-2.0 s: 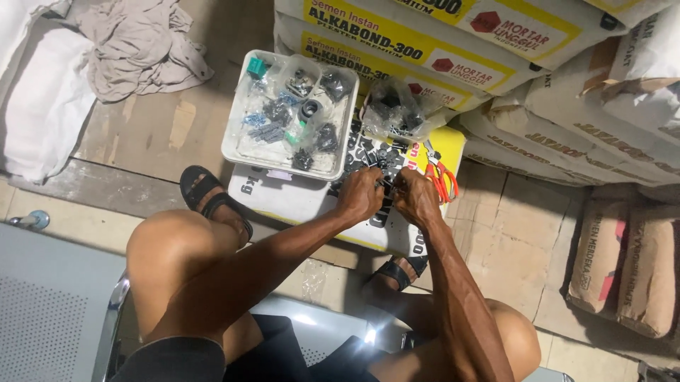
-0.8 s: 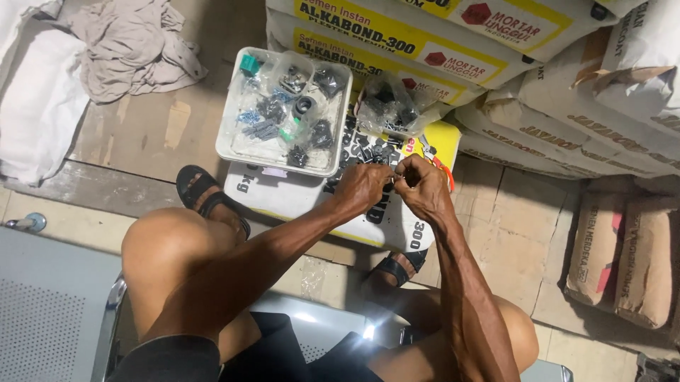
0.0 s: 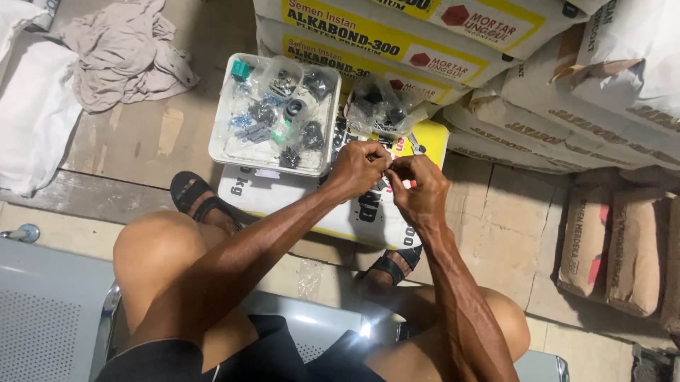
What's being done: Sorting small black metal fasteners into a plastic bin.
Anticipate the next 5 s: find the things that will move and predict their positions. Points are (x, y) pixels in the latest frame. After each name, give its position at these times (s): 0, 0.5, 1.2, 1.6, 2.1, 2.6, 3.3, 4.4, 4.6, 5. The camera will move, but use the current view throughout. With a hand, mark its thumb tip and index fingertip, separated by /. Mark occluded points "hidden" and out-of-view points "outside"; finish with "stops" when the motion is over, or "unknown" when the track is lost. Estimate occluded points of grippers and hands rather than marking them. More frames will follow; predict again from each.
small black fastener clip: hidden hidden hidden hidden hidden hidden (368, 175) (391, 175) hidden hidden
left hand: (382, 161)/(388, 164) (361, 164)/(359, 171) (366, 185)/(365, 191) (369, 176)/(373, 175) (366, 169)/(363, 178) (355, 212)/(354, 213) (364, 180)/(360, 182) (387, 172)/(386, 175) (385, 176)/(386, 180) (358, 184)/(361, 192)
right hand: (391, 169)/(395, 166) (407, 179)/(411, 171) (386, 178)/(384, 174) (386, 182)/(385, 177) (397, 169)/(393, 151) (386, 181)/(387, 175) (370, 178)/(371, 175) (389, 182)/(394, 177) (395, 203)/(398, 200) (390, 180)/(390, 179)

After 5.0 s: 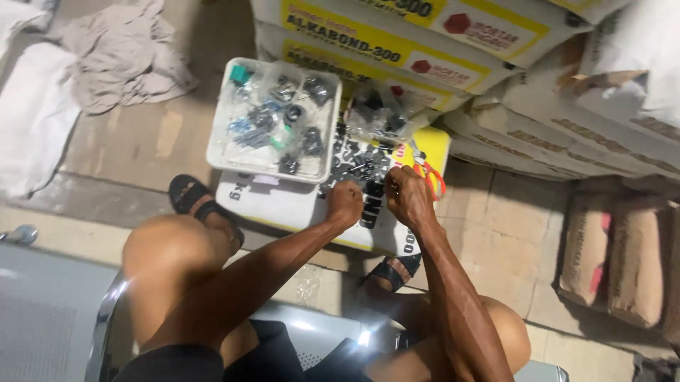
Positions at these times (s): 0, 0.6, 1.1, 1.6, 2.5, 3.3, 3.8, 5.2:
small black fastener clip: hidden hidden (385, 174) (391, 177) (399, 171) hidden hidden hidden
left hand: (356, 190)/(360, 197) (351, 190)/(354, 190) (364, 182)/(367, 170) (370, 182)/(371, 189) (394, 169)/(389, 173) (350, 194)/(353, 198) (367, 211)/(369, 215) (384, 179)/(384, 184)
right hand: (389, 187)/(389, 186) (373, 167)/(370, 162) (390, 174)/(389, 170) (397, 181)/(396, 172) (401, 177)/(409, 176) (383, 180)/(381, 177) (374, 182)/(372, 182) (400, 185)/(400, 176)

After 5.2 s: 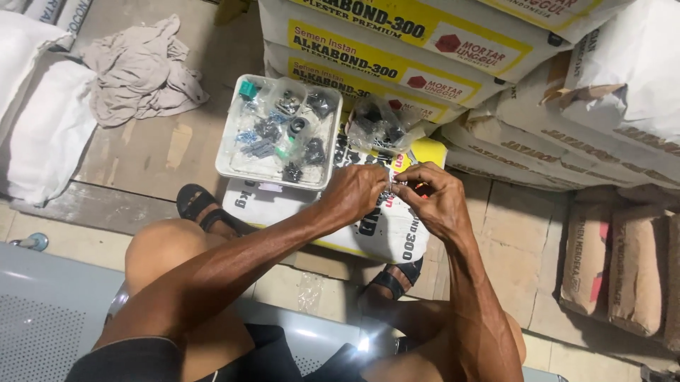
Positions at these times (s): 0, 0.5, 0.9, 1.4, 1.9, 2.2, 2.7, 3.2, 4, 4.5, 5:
small black fastener clip: hidden hidden hidden hidden hidden (378, 188) (396, 182) (394, 187) hidden hidden hidden
left hand: (382, 184)/(383, 188) (390, 176)/(391, 179) (375, 174)/(380, 179) (355, 203)/(355, 208) (358, 204)/(360, 204) (363, 194)/(366, 180) (376, 180)/(383, 186) (380, 187)/(385, 189) (369, 183)/(364, 188) (355, 194)/(358, 192) (363, 215)/(366, 218)
right hand: (397, 188)/(397, 179) (395, 185)/(401, 181) (398, 215)/(406, 210) (385, 191)/(382, 190) (366, 192)/(366, 189) (384, 195)/(383, 187) (404, 190)/(399, 180) (399, 194)/(397, 186) (399, 209)/(403, 201) (385, 193)/(386, 188) (374, 180)/(376, 173)

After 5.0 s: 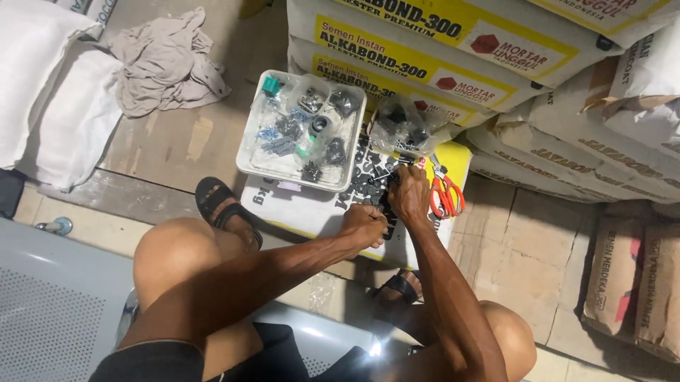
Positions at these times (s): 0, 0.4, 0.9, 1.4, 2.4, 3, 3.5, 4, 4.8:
small black fastener clip: hidden (417, 182) (424, 190) (403, 201) hidden hidden hidden hidden hidden
left hand: (382, 221)/(385, 224) (400, 192)/(408, 173) (404, 185)/(408, 192) (393, 199)/(393, 210) (394, 194)/(393, 198) (378, 222)/(370, 225) (375, 235)/(367, 239) (400, 191)/(409, 185) (396, 188)/(394, 198)
right hand: (394, 185)/(397, 177) (422, 187)/(418, 173) (428, 194)/(430, 185) (407, 208)/(406, 201) (429, 224)/(429, 217) (402, 199)/(406, 191) (373, 189)/(375, 186) (419, 191)/(416, 189) (411, 204)/(409, 194)

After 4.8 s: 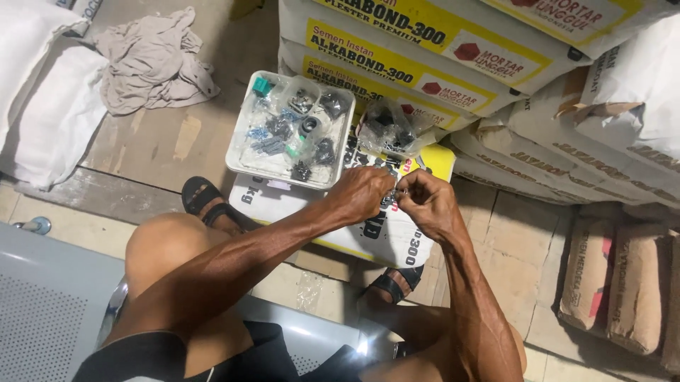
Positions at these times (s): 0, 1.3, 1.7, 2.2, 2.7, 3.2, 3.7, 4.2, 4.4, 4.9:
left hand: (383, 185)/(381, 194) (366, 202)/(363, 206) (366, 231)/(360, 233) (365, 228)/(368, 213) (391, 188)/(393, 191) (388, 191)/(388, 194) (399, 189)/(403, 189) (396, 192)/(396, 193) (387, 187)/(389, 184) (370, 192)/(370, 195)
right hand: (397, 200)/(395, 190) (401, 200)/(407, 192) (382, 189)/(386, 182) (376, 185)/(375, 178) (412, 196)/(416, 186) (399, 198)/(400, 194) (404, 191)/(407, 190) (407, 214)/(412, 212) (413, 219)/(421, 215) (396, 199)/(398, 192)

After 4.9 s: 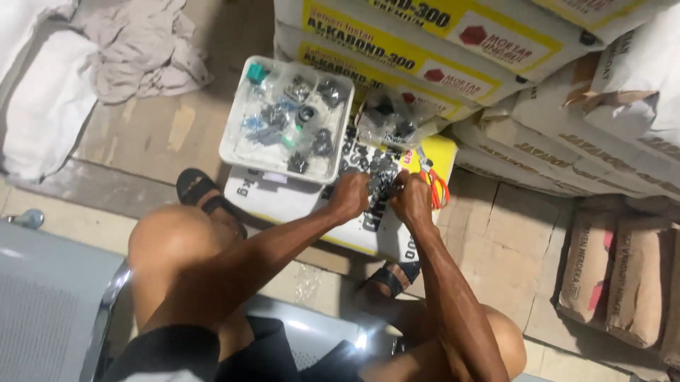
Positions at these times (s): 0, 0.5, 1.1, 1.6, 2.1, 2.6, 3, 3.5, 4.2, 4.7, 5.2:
small black fastener clip: hidden hidden (401, 184) (408, 188) (406, 170) hidden hidden hidden hidden hidden hidden
small black fastener clip: hidden hidden hidden hidden hidden hidden hidden hidden (396, 192) (419, 193) (425, 193)
left hand: (367, 187)/(367, 191) (374, 206)/(368, 211) (390, 188)/(402, 173) (390, 187)/(391, 193) (401, 166)/(398, 162) (367, 183)/(365, 189) (367, 197)/(369, 201) (361, 207)/(361, 199) (358, 204)/(360, 202) (376, 200)/(374, 202) (385, 180)/(389, 170)
right hand: (394, 195)/(396, 187) (395, 160)/(400, 160) (407, 189)/(416, 186) (412, 193)/(415, 191) (408, 181)/(412, 180) (415, 215)/(417, 204) (400, 194)/(398, 184) (397, 200)/(395, 195) (399, 200)/(391, 194) (426, 196)/(420, 188) (431, 197)/(429, 185)

